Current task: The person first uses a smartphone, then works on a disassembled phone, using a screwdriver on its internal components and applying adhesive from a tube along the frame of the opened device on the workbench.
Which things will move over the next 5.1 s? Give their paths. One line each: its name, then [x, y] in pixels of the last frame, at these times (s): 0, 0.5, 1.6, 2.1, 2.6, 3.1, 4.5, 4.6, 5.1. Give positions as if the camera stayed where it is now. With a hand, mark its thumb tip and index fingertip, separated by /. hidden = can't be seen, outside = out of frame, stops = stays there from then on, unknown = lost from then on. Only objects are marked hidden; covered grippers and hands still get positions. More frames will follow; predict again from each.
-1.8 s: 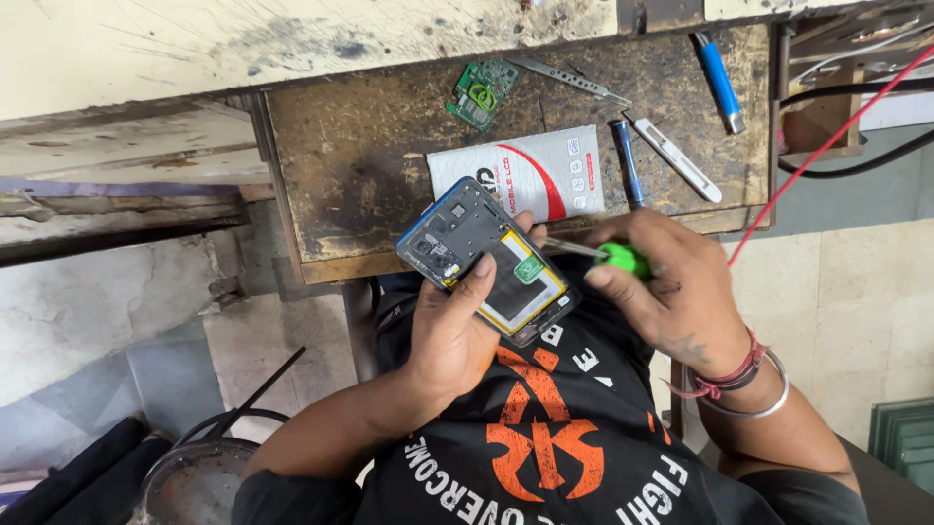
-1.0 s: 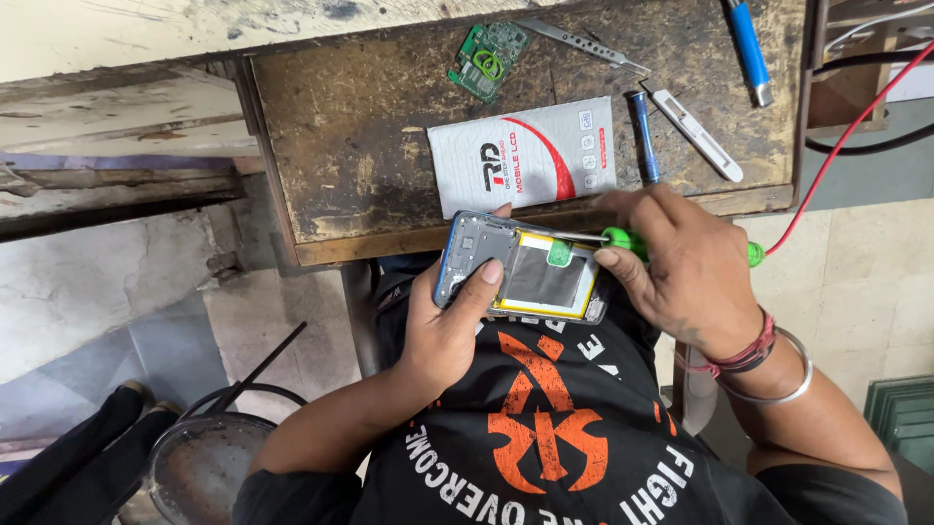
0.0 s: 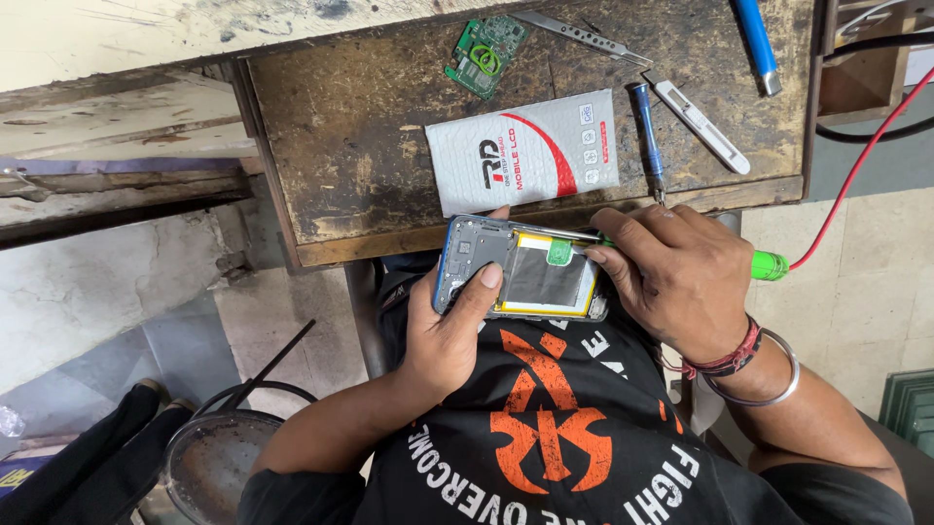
opened smartphone with exposed battery: [522, 270] [525, 271] [527, 270] [526, 271] [525, 271] [532, 270] [514, 246] [518, 238] [484, 211]
green corded screwdriver tool: [671, 252] [668, 250] [666, 249] [664, 250] [662, 250] [664, 243] [662, 236] [669, 225] [670, 211]
left hand: [493, 270]/[504, 222] [497, 273]/[507, 224] [497, 272]/[509, 225] [498, 272]/[511, 226] [497, 272]/[510, 225] [508, 260]/[521, 215] [472, 230]/[482, 202] [478, 241]/[485, 195] [538, 236]/[526, 168]
right hand: [587, 253]/[600, 219] [580, 254]/[595, 216] [577, 255]/[591, 216] [575, 254]/[589, 215] [573, 252]/[586, 215] [570, 243]/[584, 211] [611, 261]/[601, 220] [615, 254]/[605, 217] [616, 233]/[635, 186]

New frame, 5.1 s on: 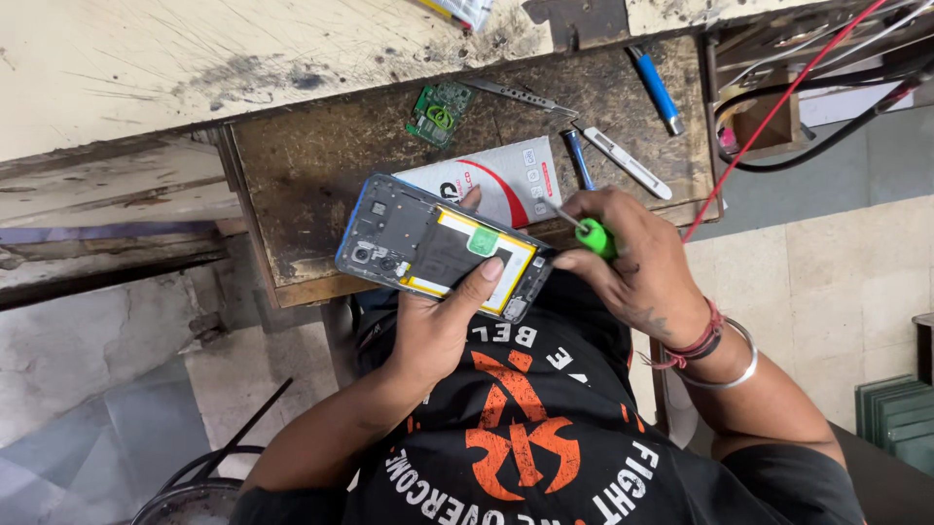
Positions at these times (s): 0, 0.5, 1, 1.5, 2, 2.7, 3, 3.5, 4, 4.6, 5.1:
opened smartphone with exposed battery: [445, 248] [406, 251] [412, 257] [419, 260] [425, 264] [433, 269] [440, 272] [447, 275] [455, 278] [461, 283] [467, 288]
green corded screwdriver tool: [598, 238] [625, 272] [626, 267] [626, 266] [623, 266] [617, 266] [615, 266] [609, 265] [602, 263] [594, 259] [589, 256]
left hand: [492, 266]/[479, 210] [460, 262]/[427, 200] [464, 269]/[436, 207] [471, 276]/[444, 213] [475, 280]/[458, 228] [483, 287]/[466, 232] [488, 290]/[480, 246] [496, 295]/[489, 252] [502, 301]/[491, 251] [509, 306]/[502, 265] [512, 310]/[504, 266]
right hand: [557, 259]/[569, 219] [565, 274]/[574, 240] [564, 270]/[574, 237] [560, 271]/[572, 239] [557, 273]/[569, 241] [553, 275]/[564, 240] [550, 274]/[559, 241] [545, 275]/[554, 243] [540, 271]/[549, 240] [536, 268]/[545, 236] [532, 264]/[539, 233]

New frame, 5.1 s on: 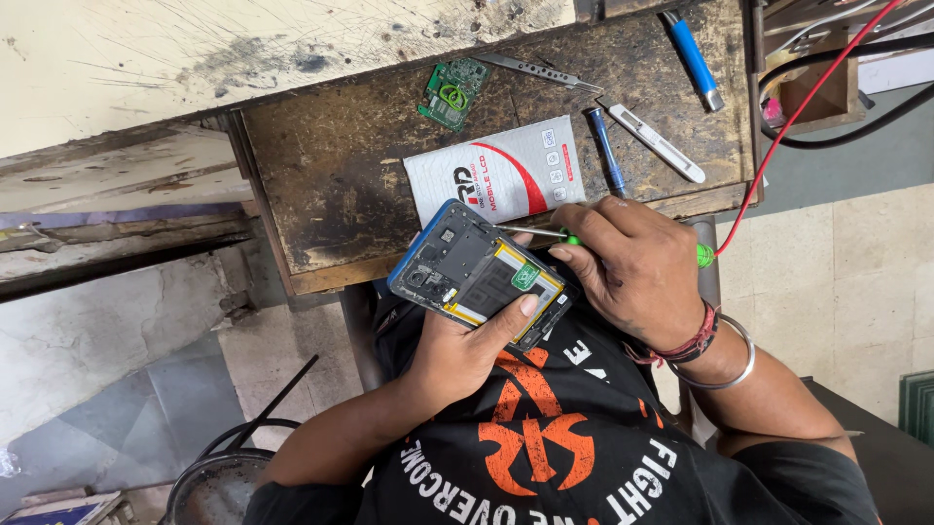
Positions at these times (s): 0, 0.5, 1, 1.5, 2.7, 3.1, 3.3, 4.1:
opened smartphone with exposed battery: [480, 276] [485, 277] [507, 284] [532, 221] [450, 203] [460, 214] [466, 220] [479, 231]
green corded screwdriver tool: [613, 244] [604, 234] [598, 213] [670, 185] [659, 243] [647, 240] [644, 240] [634, 235]
left hand: [528, 300]/[521, 252] [532, 304]/[521, 250] [533, 322]/[542, 280] [490, 249]/[495, 218] [485, 239]/[460, 198] [494, 254]/[473, 214] [499, 258]/[483, 219] [509, 273]/[499, 239]
right hand: [550, 251]/[559, 218] [541, 239]/[552, 206] [554, 228]/[553, 182] [609, 201]/[618, 166] [598, 238]/[613, 213] [588, 239]/[600, 211] [585, 237]/[600, 209] [575, 230]/[588, 206]

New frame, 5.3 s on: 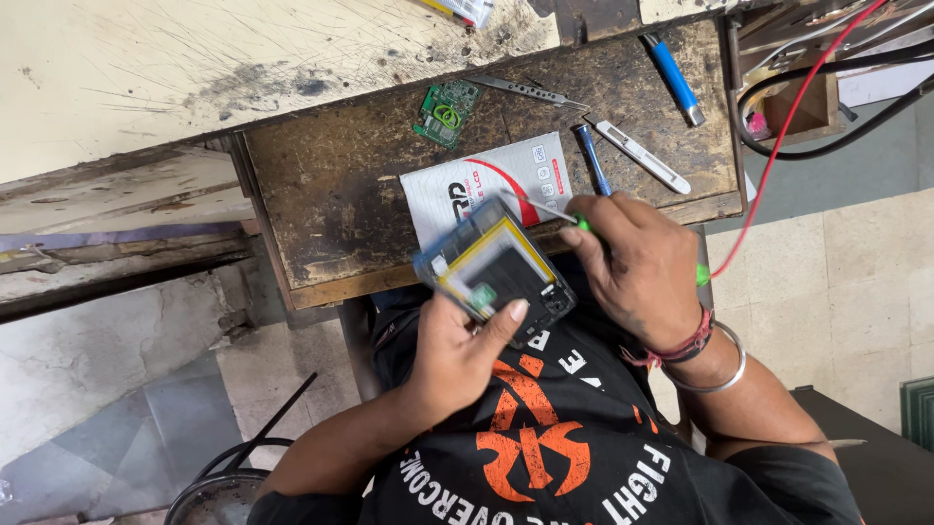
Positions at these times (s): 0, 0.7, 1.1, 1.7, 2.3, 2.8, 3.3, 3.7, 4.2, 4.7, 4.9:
opened smartphone with exposed battery: [496, 273] [508, 283] [510, 294] [499, 311] [501, 311] [499, 313] [500, 315] [505, 318] stops
green corded screwdriver tool: [616, 239] [637, 249] [657, 239] [682, 240] [676, 242] [671, 241] [663, 242] [655, 243] [648, 245] [645, 249] [642, 256]
left hand: [521, 309]/[517, 282] [521, 319]/[517, 280] [519, 328]/[517, 284] [497, 345]/[506, 292] [500, 344]/[512, 294] [495, 348]/[507, 300] [497, 348]/[506, 302] [498, 350]/[507, 301] [502, 351]/[508, 304] stops
right hand: [564, 225]/[574, 208] [577, 241]/[589, 219] [590, 236]/[606, 210] [602, 249]/[617, 218] [601, 248]/[615, 216] [593, 253]/[607, 219] [587, 253]/[601, 222] [581, 258]/[594, 224] [574, 259]/[589, 227] [568, 261]/[581, 229] [564, 268]/[577, 234]

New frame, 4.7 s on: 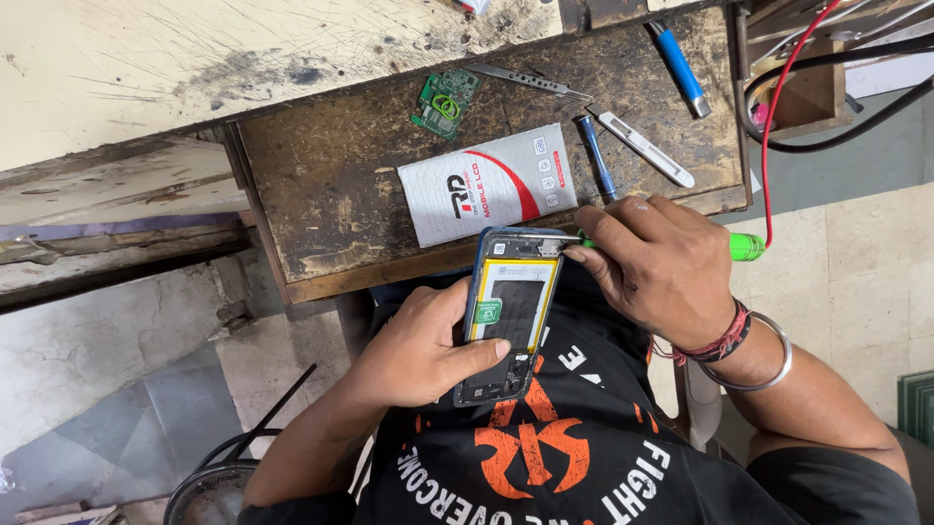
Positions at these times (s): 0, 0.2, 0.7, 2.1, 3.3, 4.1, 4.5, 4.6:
opened smartphone with exposed battery: [511, 314] [511, 314] [510, 314] [506, 306] [500, 204] [498, 183] stops
green corded screwdriver tool: [645, 242] [642, 250] [645, 249] [635, 258] [685, 233] [655, 297] [622, 308] [620, 307]
left hand: [505, 348]/[507, 302] [505, 347]/[506, 303] [506, 347]/[507, 298] [506, 340]/[510, 290] [489, 215]/[496, 174] [548, 316]/[555, 262] [513, 333]/[495, 333] [512, 337]/[496, 337]
right hand: [567, 255]/[580, 223] [564, 262]/[576, 228] [565, 262]/[575, 224] [558, 273]/[574, 238] [652, 217]/[661, 205] [588, 302]/[603, 273] [558, 337]/[569, 305] [559, 340]/[571, 309]

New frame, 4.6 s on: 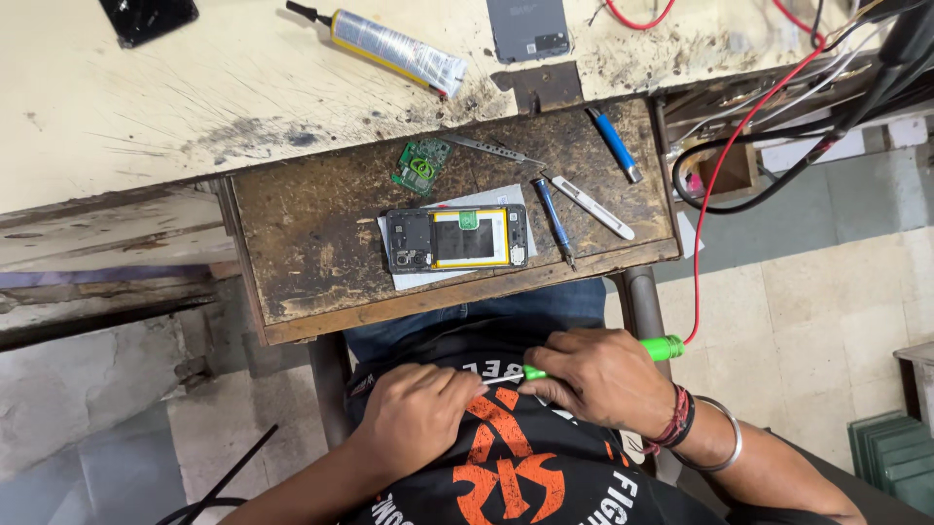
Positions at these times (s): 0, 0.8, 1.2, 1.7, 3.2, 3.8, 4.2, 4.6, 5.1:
green corded screwdriver tool: [584, 362] [597, 333] [573, 362] [586, 355] outside stops
left hand: [479, 391]/[463, 392] [398, 363]/[421, 334] [475, 393]/[459, 395] [463, 395]/[475, 353] [435, 349]/[409, 280] [428, 306]/[420, 267] [437, 314]/[407, 230] [431, 309]/[400, 226] [430, 302]/[398, 218]
right hand: [525, 393]/[536, 362] [539, 350]/[554, 327] [518, 392]/[529, 366] [535, 379]/[546, 356] unknown

